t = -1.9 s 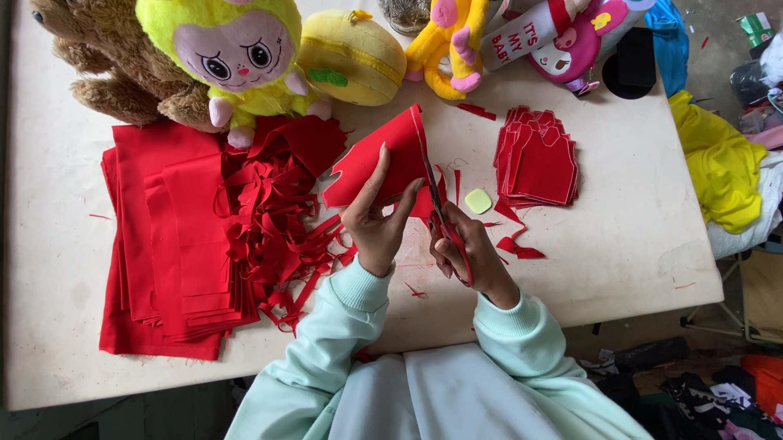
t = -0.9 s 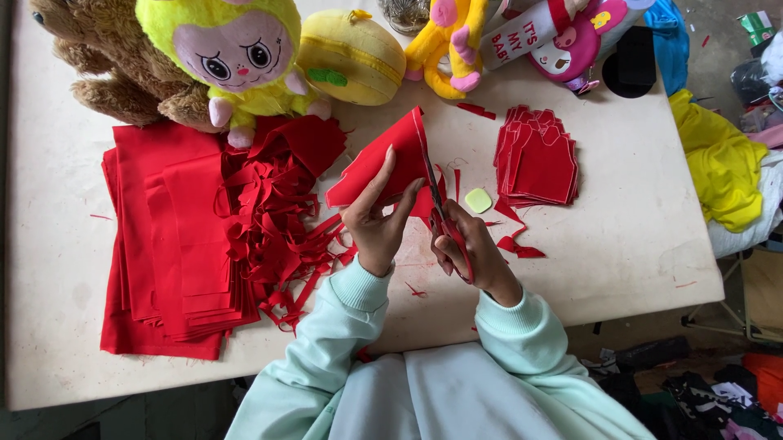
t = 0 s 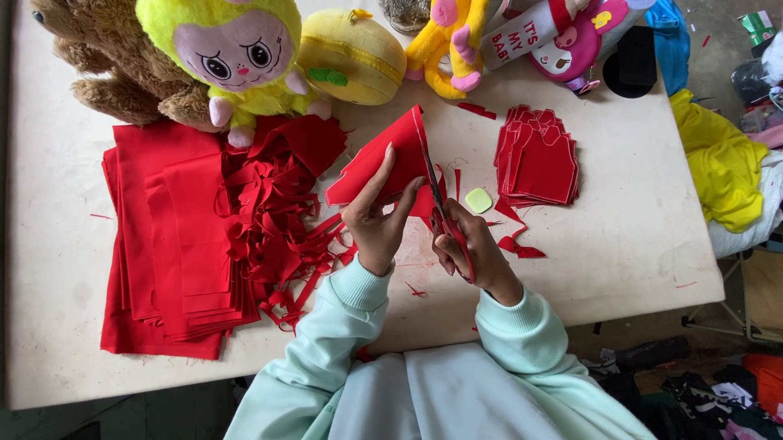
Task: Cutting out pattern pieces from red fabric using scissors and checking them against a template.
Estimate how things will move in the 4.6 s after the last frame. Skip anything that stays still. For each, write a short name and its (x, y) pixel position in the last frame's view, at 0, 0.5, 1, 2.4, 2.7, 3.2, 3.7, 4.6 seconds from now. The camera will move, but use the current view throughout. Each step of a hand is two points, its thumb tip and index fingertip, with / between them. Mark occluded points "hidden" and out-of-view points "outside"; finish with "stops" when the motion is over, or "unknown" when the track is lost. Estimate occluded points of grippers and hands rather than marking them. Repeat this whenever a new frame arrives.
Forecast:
red-handled scissors: (443, 219) (443, 218) (443, 218) (453, 215) (452, 214) (451, 215) (454, 213) (456, 209)
red vest-shaped fabric piece: (380, 160) (381, 159) (383, 161) (392, 159) (391, 156) (390, 157) (394, 160) (397, 161)
left hand: (423, 183)/(389, 149) (422, 182)/(387, 148) (422, 180)/(394, 153) (431, 187)/(400, 150) (432, 188)/(394, 148) (433, 188)/(393, 146) (438, 192)/(399, 149) (439, 196)/(405, 153)
right hand: (434, 240)/(433, 235) (432, 238)/(435, 234) (431, 238)/(434, 234) (443, 233)/(438, 231) (442, 231)/(439, 232) (440, 233)/(437, 232) (446, 231)/(440, 229) (446, 223)/(444, 226)

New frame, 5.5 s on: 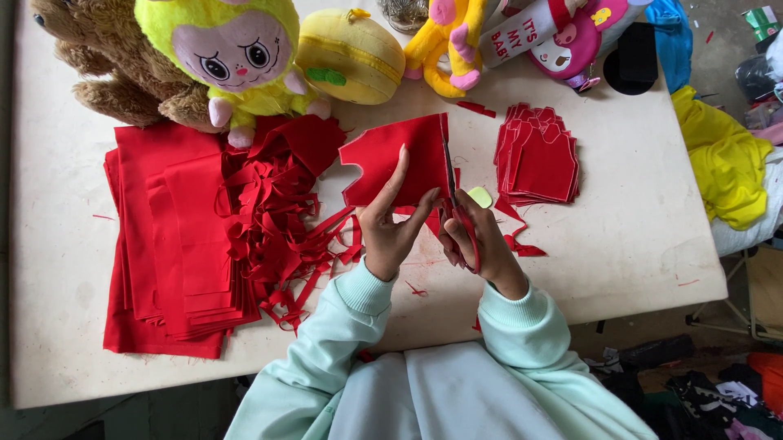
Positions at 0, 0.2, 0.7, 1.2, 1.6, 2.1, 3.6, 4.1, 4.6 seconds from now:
red-handled scissors: (456, 208) (457, 206) (457, 206) (453, 208) (453, 216) (455, 222) (449, 224) stops
red vest-shaped fabric piece: (396, 160) (399, 164) (399, 164) (388, 161) (389, 179) (378, 192) (391, 207) stops
left hand: (440, 195)/(406, 152) (443, 201)/(410, 157) (442, 200)/(407, 157) (385, 190)/(357, 160) (389, 209)/(379, 179) (375, 209)/(380, 186) (389, 200)/(405, 173) (402, 210)/(408, 175) (402, 212)/(408, 175)
right hand: (446, 220)/(441, 225) (452, 219)/(442, 225) (449, 216)/(439, 220) (443, 223)/(441, 226) (442, 232)/(445, 233) (445, 243)/(448, 240) (441, 256)/(442, 241) stops

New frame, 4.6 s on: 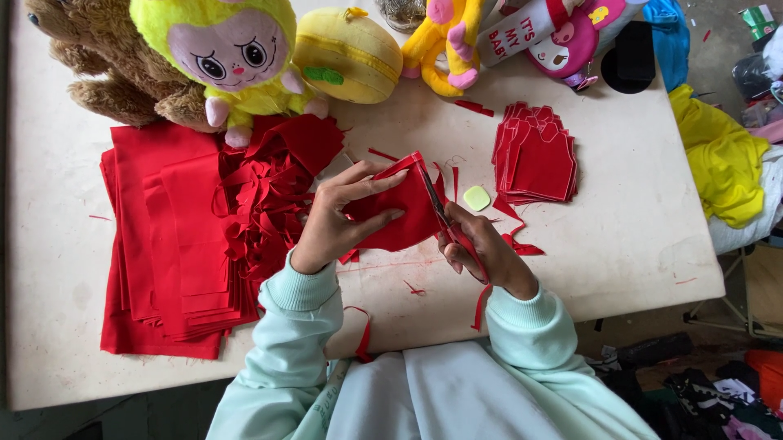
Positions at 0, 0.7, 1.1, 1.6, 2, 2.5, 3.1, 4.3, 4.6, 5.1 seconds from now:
red-handled scissors: (447, 222) (446, 221) (445, 221) (447, 221) (447, 220) (447, 218) (449, 216) (450, 215) (465, 204) (469, 192)
red vest-shaped fabric piece: (393, 208) (394, 206) (394, 206) (399, 209) (398, 209) (398, 208) (400, 212) (399, 213) (397, 214) (392, 244)
left hand: (401, 212)/(407, 175) (400, 212)/(408, 173) (402, 210)/(410, 168) (404, 214)/(413, 175) (404, 215)/(413, 175) (404, 214)/(413, 173) (409, 219)/(418, 175) (410, 219)/(418, 175) (408, 219)/(414, 176) (404, 240)/(408, 159)
right hand: (441, 253)/(439, 239) (440, 246)/(440, 243) (436, 244)/(442, 243) (437, 244)/(440, 241) (439, 244)/(439, 242) (438, 239)/(439, 238) (440, 239)/(440, 242) (439, 235)/(443, 237) (453, 224)/(445, 217) (429, 216)/(447, 190)

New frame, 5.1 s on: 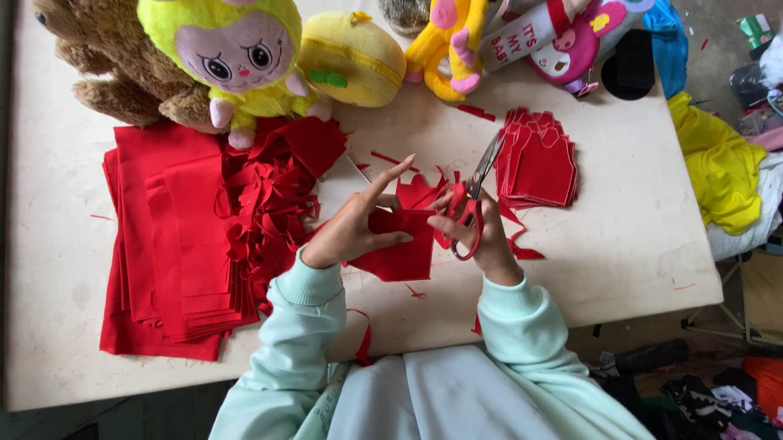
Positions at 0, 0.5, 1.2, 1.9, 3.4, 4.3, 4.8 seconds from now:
red-handled scissors: (471, 196) (451, 208) (486, 189) (601, 177) (540, 244) (547, 246) (547, 246)
red vest-shaped fabric piece: (394, 246) (395, 257) (407, 203) (536, 167) stops
angular red fabric offcut: (422, 194) (422, 194) (422, 194) (422, 194) (437, 213) (342, 232) (326, 229)
left hand: (406, 242)/(411, 161) (412, 240)/(414, 168) (384, 202)/(385, 199) (345, 221)/(345, 205) (446, 251)/(442, 190) (343, 249)/(353, 226) (333, 256)/(329, 240)
right hand: (431, 219)/(449, 193) (416, 237)/(432, 217) (439, 202)/(458, 190) (565, 177)/(596, 177) (536, 250)/(540, 236) (411, 285)/(421, 244) (348, 237)/(329, 212)

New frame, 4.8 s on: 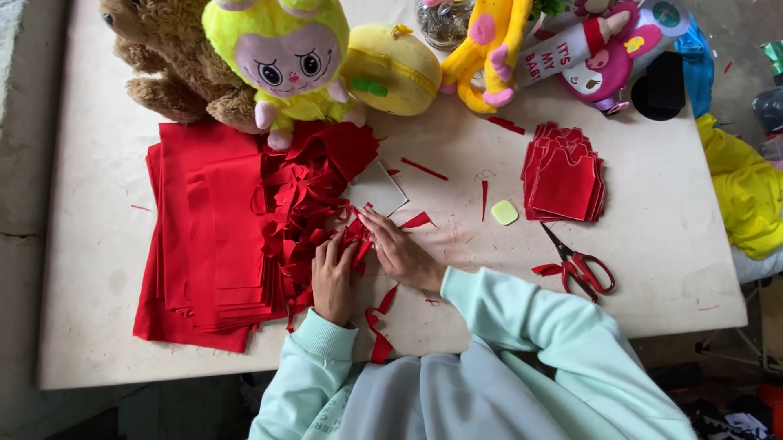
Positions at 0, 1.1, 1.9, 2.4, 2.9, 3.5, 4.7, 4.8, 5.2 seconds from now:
stack of narrow red fabric strips: (232, 242) (232, 242) (230, 241) (229, 220) (235, 225) (229, 234) (247, 218) (246, 219) (248, 228)
heap of red fabric scraps: (303, 219) (303, 219) (308, 217) (313, 217) (316, 239) stops
wide red fabric remnant: (350, 149) (403, 159) hidden hidden hidden hidden hidden hidden hidden
left hand: (357, 261)/(355, 245) (412, 236)/(418, 231) (264, 263)/(239, 245) (249, 234)/(235, 253) (294, 219)/(286, 230) (272, 255)/(266, 261) (231, 232)/(221, 201) (227, 228)/(220, 208) (200, 255)/(188, 218)
right hand: (375, 244)/(358, 218) (442, 151)/(434, 143) (328, 233)/(335, 180) (302, 248)/(298, 211) (281, 229)/(278, 211) (273, 160)/(255, 150) (269, 147)/(254, 155) (267, 156)/(251, 157) (292, 199)/(275, 199)

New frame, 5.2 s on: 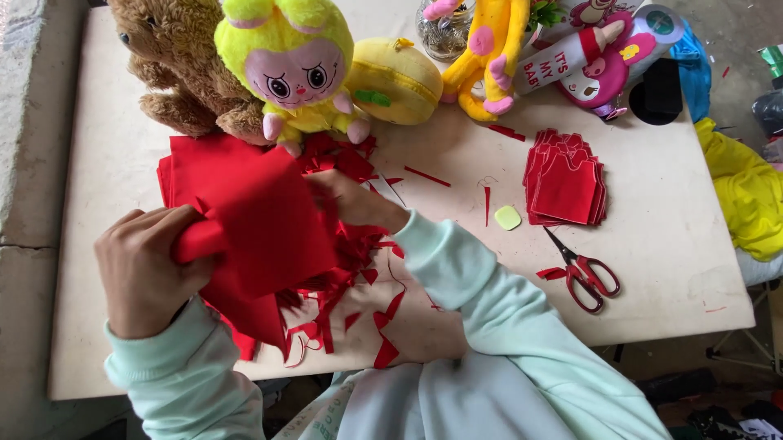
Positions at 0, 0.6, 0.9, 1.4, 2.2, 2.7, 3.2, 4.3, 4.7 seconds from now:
stack of narrow red fabric strips: (259, 232) (372, 252) (396, 259) (379, 269) (397, 219) (386, 235) (400, 243) (404, 229) (413, 238)
left hand: (214, 258)/(202, 222) (336, 233)/(354, 228) (381, 218)/(377, 225) (286, 272)/(312, 233) (341, 216)/(340, 210) (346, 169)/(350, 184) (348, 160)/(348, 148) (392, 199)/(405, 174) (409, 206)/(413, 192)
right hand: (301, 204)/(285, 203) (417, 175)/(436, 168) (425, 218)/(397, 199) (504, 167)/(508, 156) (476, 198)/(476, 162) (425, 283)/(420, 280) (511, 198)/(488, 204) (447, 234)/(433, 217) (437, 262)/(417, 199)

